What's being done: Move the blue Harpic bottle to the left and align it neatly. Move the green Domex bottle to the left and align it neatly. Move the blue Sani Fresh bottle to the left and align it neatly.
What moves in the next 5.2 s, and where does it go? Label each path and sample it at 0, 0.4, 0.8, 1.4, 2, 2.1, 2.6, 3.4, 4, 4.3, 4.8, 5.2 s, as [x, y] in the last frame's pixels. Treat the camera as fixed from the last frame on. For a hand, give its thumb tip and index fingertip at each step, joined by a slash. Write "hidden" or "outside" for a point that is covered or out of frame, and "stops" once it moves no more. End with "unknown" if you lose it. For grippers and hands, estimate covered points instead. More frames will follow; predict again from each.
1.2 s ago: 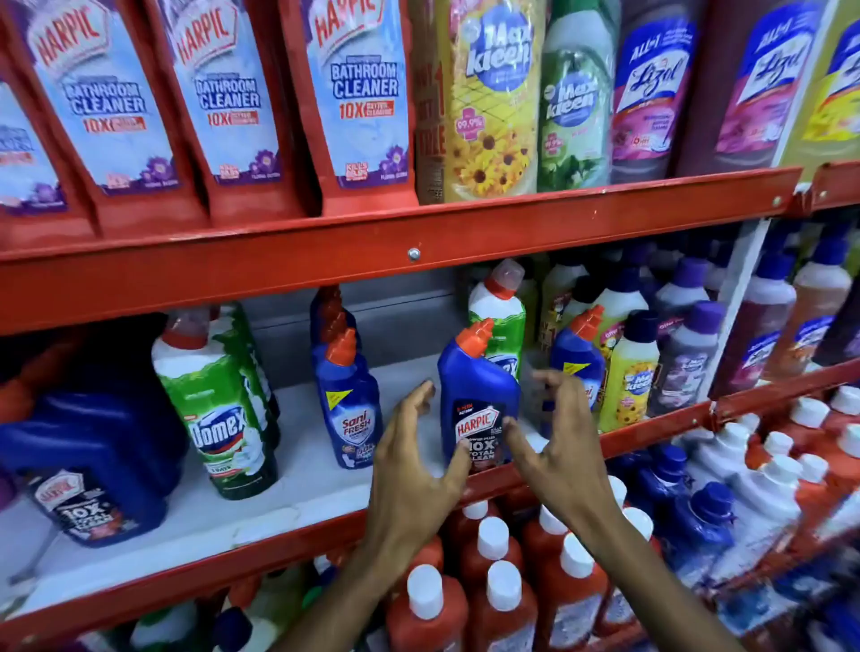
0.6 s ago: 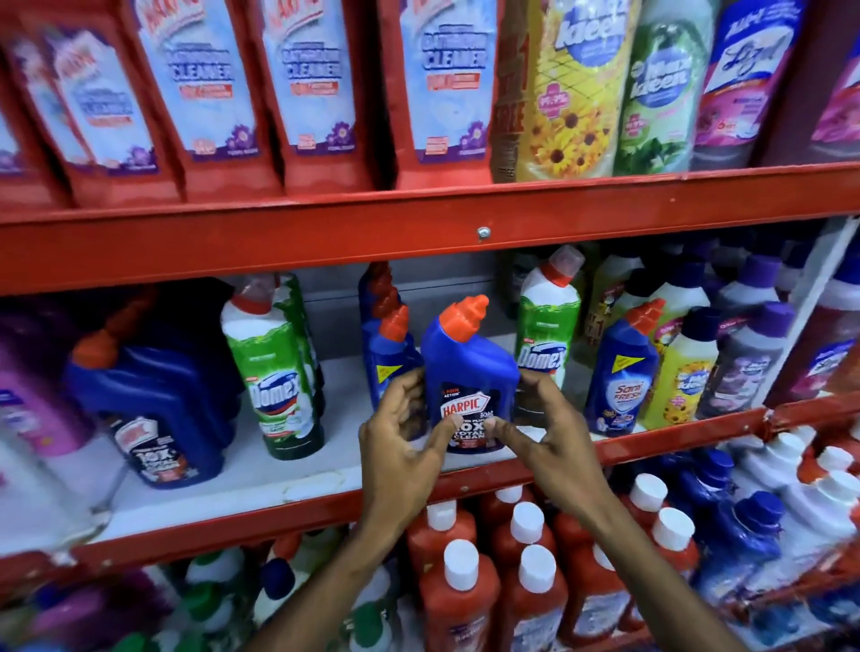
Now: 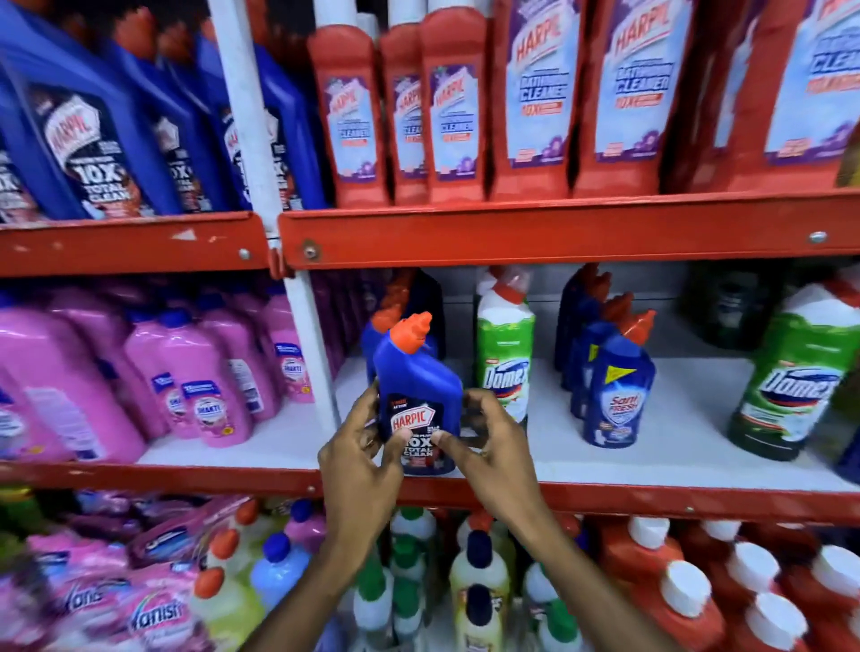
blue Harpic bottle with orange cap: [418, 399] [400, 405] stops
green Domex bottle: [795, 372] [795, 372] [795, 372] [795, 372] [772, 375] [734, 371] [514, 383] [510, 390] stops
blue Sani Fresh bottle with orange cap: outside outside outside outside outside outside outside outside outside outside [654, 400] [626, 410]
left hand: [406, 432]/[386, 381] [393, 437]/[362, 385] [574, 465]/[564, 393] [766, 419]/[742, 362] [740, 420]/[736, 375] [703, 422]/[705, 373] [508, 433]/[493, 389] [696, 475]/[703, 404] outside outside/[853, 410] [634, 435]/[629, 404] [610, 447]/[589, 404]
right hand: [438, 436]/[452, 401] [433, 435]/[452, 390] [631, 443]/[655, 373] [809, 434]/[840, 393] [785, 432]/[797, 395] [748, 431]/[758, 391] [535, 431]/[534, 399] [752, 479]/[773, 404] outside outside [679, 433]/[680, 402] [651, 443]/[676, 396]

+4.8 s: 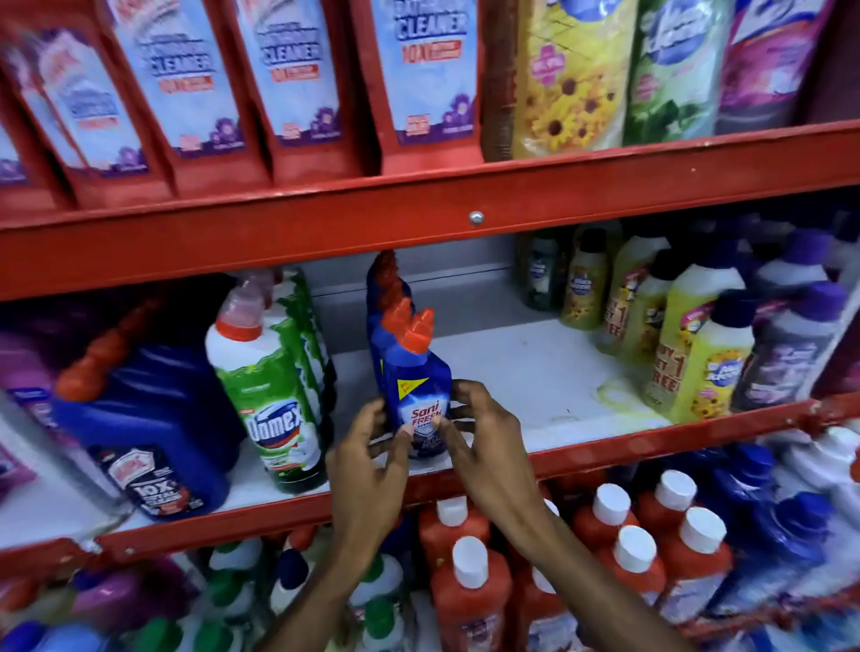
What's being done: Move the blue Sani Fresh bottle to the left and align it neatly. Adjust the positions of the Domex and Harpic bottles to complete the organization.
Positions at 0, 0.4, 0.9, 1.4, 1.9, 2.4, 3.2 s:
green Domex bottle: [269, 399] [269, 399] [269, 399] [269, 399] [269, 399] [283, 395] [287, 397]
left hand: [405, 427]/[397, 398] [393, 442]/[373, 400] [400, 438]/[388, 397] [389, 443]/[376, 403] [269, 456]/[229, 416] [275, 454]/[258, 417] [149, 495]/[111, 458]
right hand: [441, 419]/[441, 387] [427, 431]/[456, 378] [429, 431]/[424, 394] [435, 428]/[454, 382] [311, 451]/[323, 406] [304, 452]/[307, 417] [195, 486]/[205, 450]

